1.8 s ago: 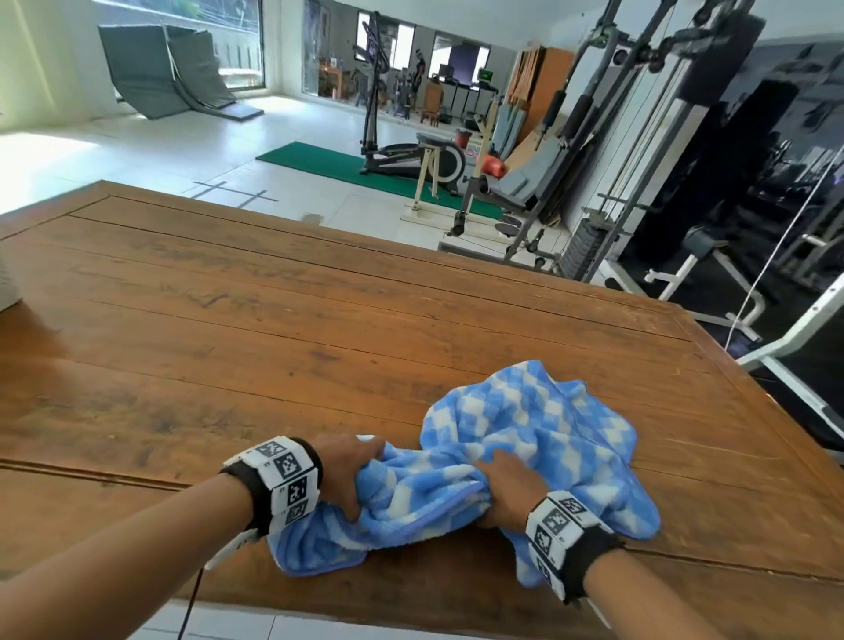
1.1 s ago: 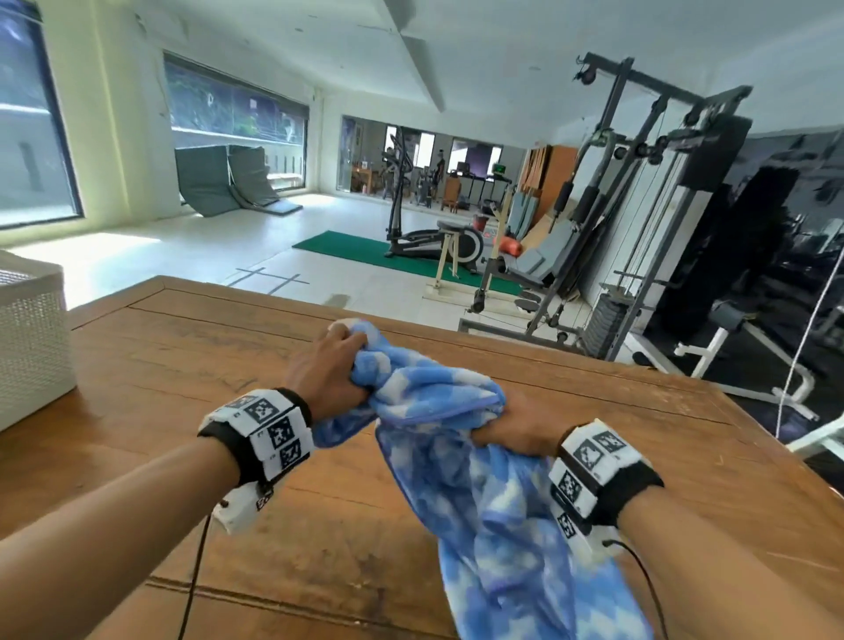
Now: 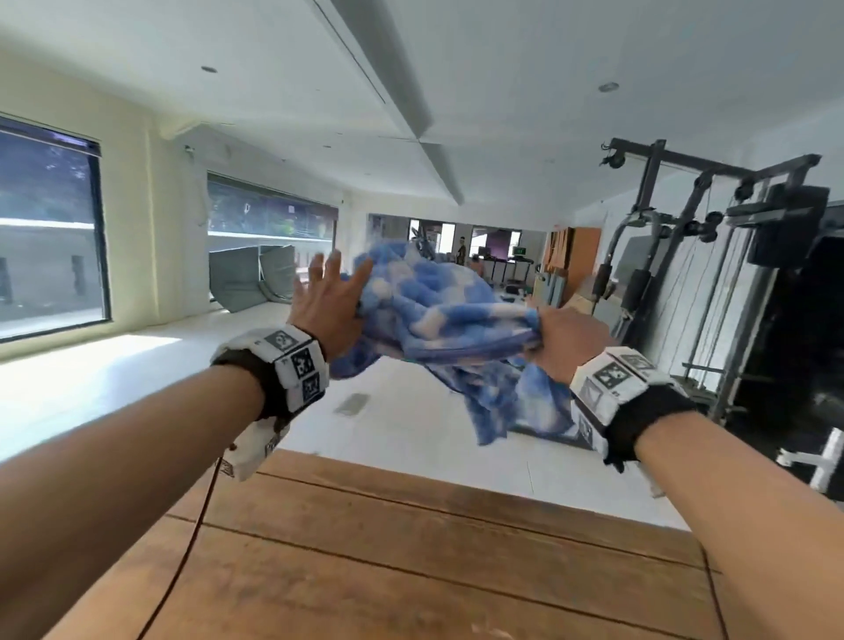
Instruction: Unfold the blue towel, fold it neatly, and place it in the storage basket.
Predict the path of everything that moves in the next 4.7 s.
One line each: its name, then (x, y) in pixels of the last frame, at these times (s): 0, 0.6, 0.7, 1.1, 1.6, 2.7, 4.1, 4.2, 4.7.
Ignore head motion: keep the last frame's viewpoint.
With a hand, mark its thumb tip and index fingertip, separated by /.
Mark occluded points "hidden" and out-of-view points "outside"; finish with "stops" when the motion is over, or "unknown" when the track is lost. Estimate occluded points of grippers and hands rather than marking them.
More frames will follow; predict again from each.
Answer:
blue and white checkered towel: (448, 330) (407, 584) (387, 626) outside outside outside (370, 526) (362, 570) outside
left hand: (356, 312)/(365, 256) (297, 543)/(312, 544) (293, 601)/(283, 606) outside outside/(335, 613) outside (304, 445)/(294, 451) (303, 491)/(287, 494) (280, 636)/(270, 626)
right hand: (523, 342)/(535, 332) (531, 599)/(553, 585) outside outside outside outside (527, 459)/(528, 443) (512, 487)/(509, 478) outside/(407, 635)

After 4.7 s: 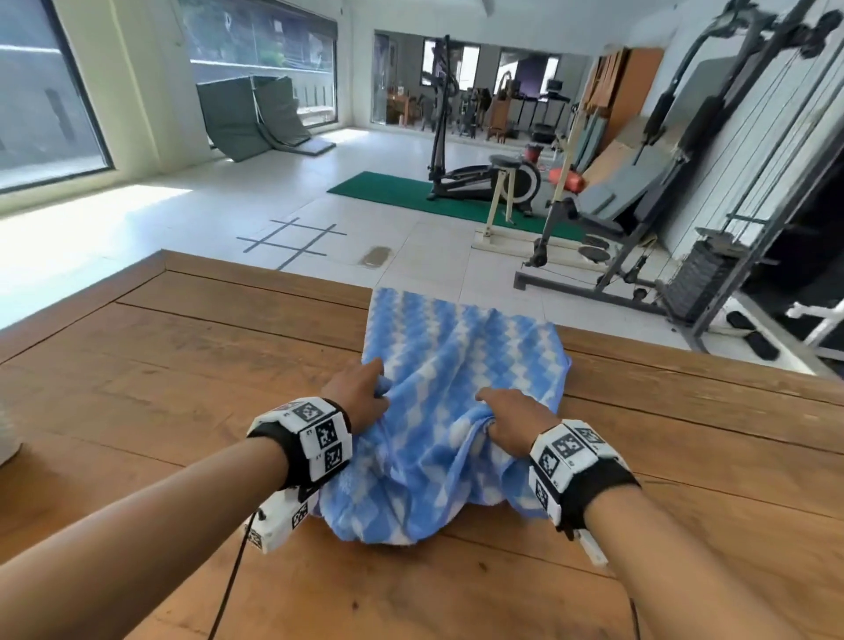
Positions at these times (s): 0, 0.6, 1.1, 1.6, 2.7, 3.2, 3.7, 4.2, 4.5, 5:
blue and white checkered towel: (442, 402) (447, 403) (429, 420) (382, 581) (468, 417) (408, 551) (425, 573) (394, 493) (368, 370) (421, 401)
left hand: (383, 395)/(376, 387) (381, 417)/(371, 414) (341, 345)/(331, 335) (294, 521)/(245, 524) (366, 411)/(354, 404) (289, 575)/(273, 563) (301, 596)/(308, 557) (290, 392)/(294, 347) (181, 132)/(182, 3) outside
right hand: (488, 422)/(480, 401) (480, 432)/(479, 422) (477, 441)/(490, 433) (426, 634)/(467, 598) (471, 439)/(472, 427) outside/(450, 639) outside/(452, 612) (482, 474)/(476, 469) (623, 307)/(587, 238) (781, 55)/(694, 97)

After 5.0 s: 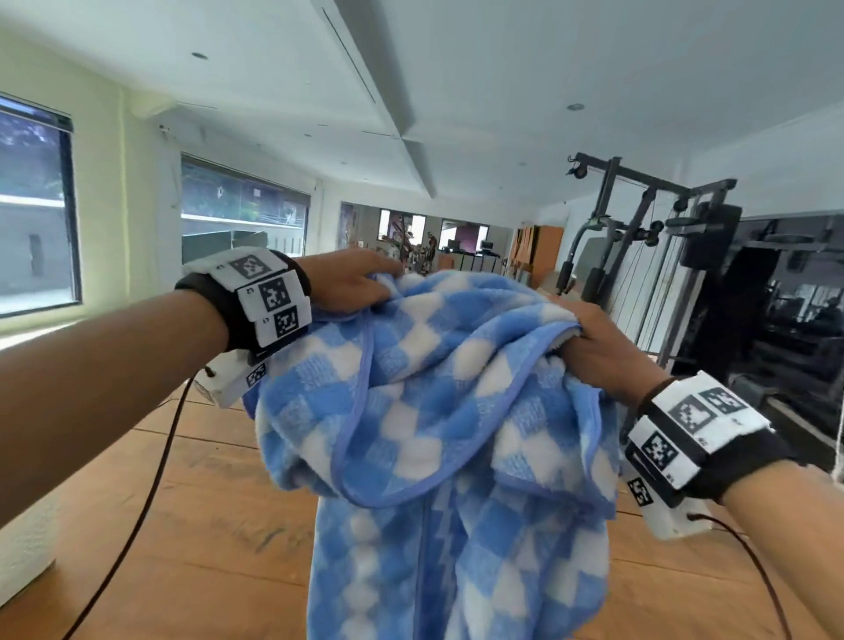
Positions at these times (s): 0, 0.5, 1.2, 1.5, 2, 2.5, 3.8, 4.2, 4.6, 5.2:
blue and white checkered towel: (442, 442) (454, 321) (452, 474) (448, 518) (433, 529) (422, 532) (404, 610) (391, 616) (416, 499) (431, 447)
left hand: (386, 284)/(400, 281) (420, 261)/(430, 218) (398, 366)/(396, 355) (375, 437)/(388, 436) (399, 476)/(409, 464) (380, 510)/(386, 508) (352, 578)/(349, 543) (338, 636)/(338, 616) (345, 458)/(341, 440) (379, 373)/(381, 361)
right hand: (540, 326)/(523, 333) (519, 316)/(522, 306) (520, 403)/(528, 412) (511, 472)/(520, 481) (498, 511)/(498, 524) (463, 521)/(464, 530) (478, 594)/(485, 574) outside/(456, 626) (483, 481)/(498, 486) (524, 361)/(551, 370)

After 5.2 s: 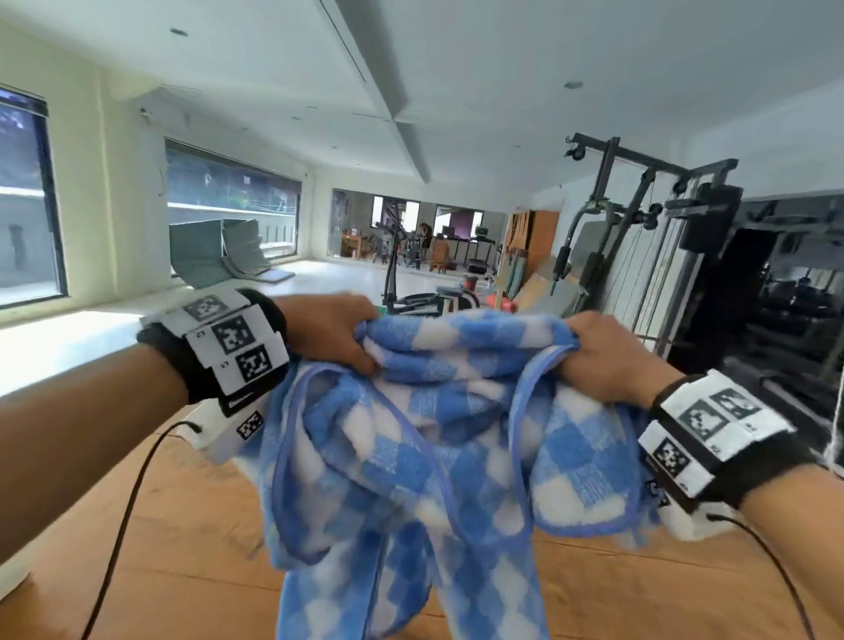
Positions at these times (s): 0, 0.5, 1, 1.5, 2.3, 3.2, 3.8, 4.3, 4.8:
blue and white checkered towel: (435, 455) (460, 295) (435, 457) (423, 555) (429, 590) (408, 611) outside outside outside
left hand: (374, 371)/(376, 359) (410, 288)/(418, 243) (343, 416)/(366, 382) (261, 595)/(292, 586) outside outside outside outside outside
right hand: (537, 355)/(569, 365) (507, 317)/(519, 280) (521, 439)/(519, 436) (561, 617)/(554, 598) outside outside outside outside outside

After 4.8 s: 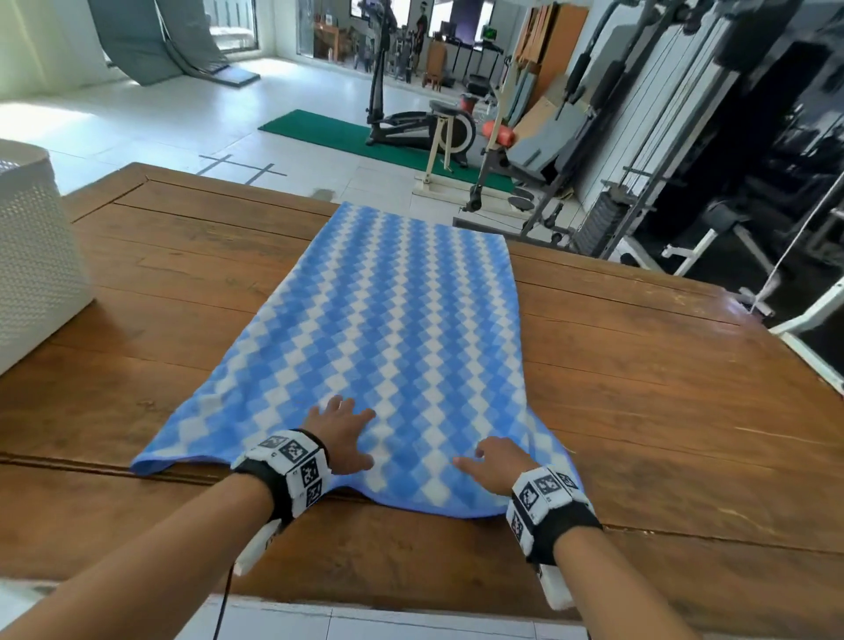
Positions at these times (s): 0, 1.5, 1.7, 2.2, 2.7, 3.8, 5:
blue and white checkered towel: (396, 363) (427, 390) (426, 388) (402, 401) (389, 427) (391, 414) (401, 354)
left hand: (369, 459)/(366, 410) (362, 471)/(353, 443) (323, 471)/(322, 465) (324, 464)/(321, 432) (274, 492)/(271, 481) (229, 447)/(229, 419) (253, 404)/(256, 390)
right hand: (453, 457)/(478, 462) (481, 498)/(479, 465) (489, 477)/(484, 474) (427, 494)/(448, 458) (438, 503)/(439, 501) (362, 452)/(366, 415) (263, 368)/(293, 371)

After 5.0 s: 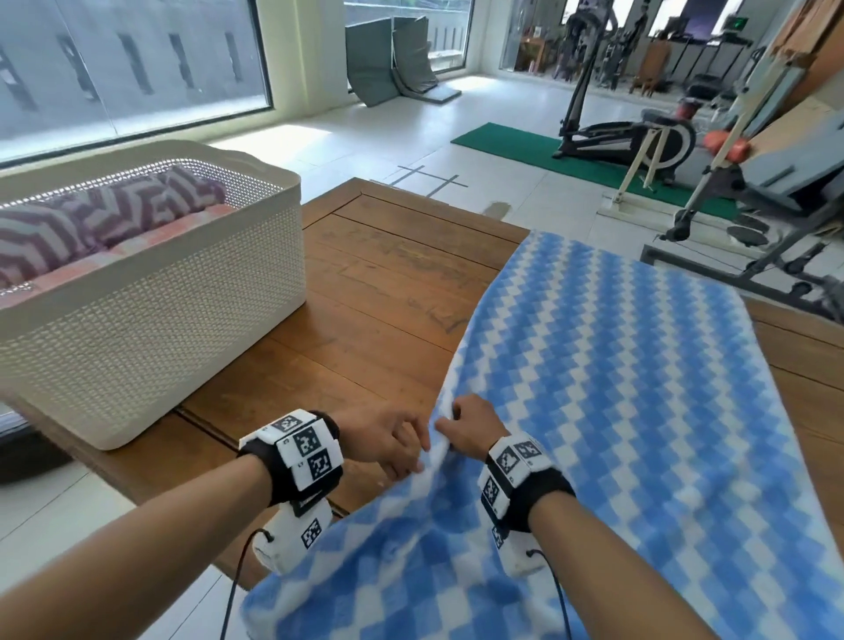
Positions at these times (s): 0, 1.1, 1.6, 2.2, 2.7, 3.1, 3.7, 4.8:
blue and white checkered towel: (600, 455) (558, 433) (565, 409) (563, 381) (562, 354) (567, 341) (560, 329) (555, 319)
left hand: (419, 463)/(424, 447) (392, 334)/(394, 324) (421, 347)/(423, 336) (424, 328)/(430, 318) (412, 306)/(406, 304) (433, 308)/(433, 309) (442, 310)/(466, 302) (453, 285)/(439, 284)
right hand: (432, 416)/(461, 430) (475, 422)/(495, 421) (477, 385)/(475, 368) (495, 373)/(494, 383) (504, 333)/(501, 333) (500, 328)/(495, 328) (496, 317)/(500, 305) (497, 301)/(512, 308)

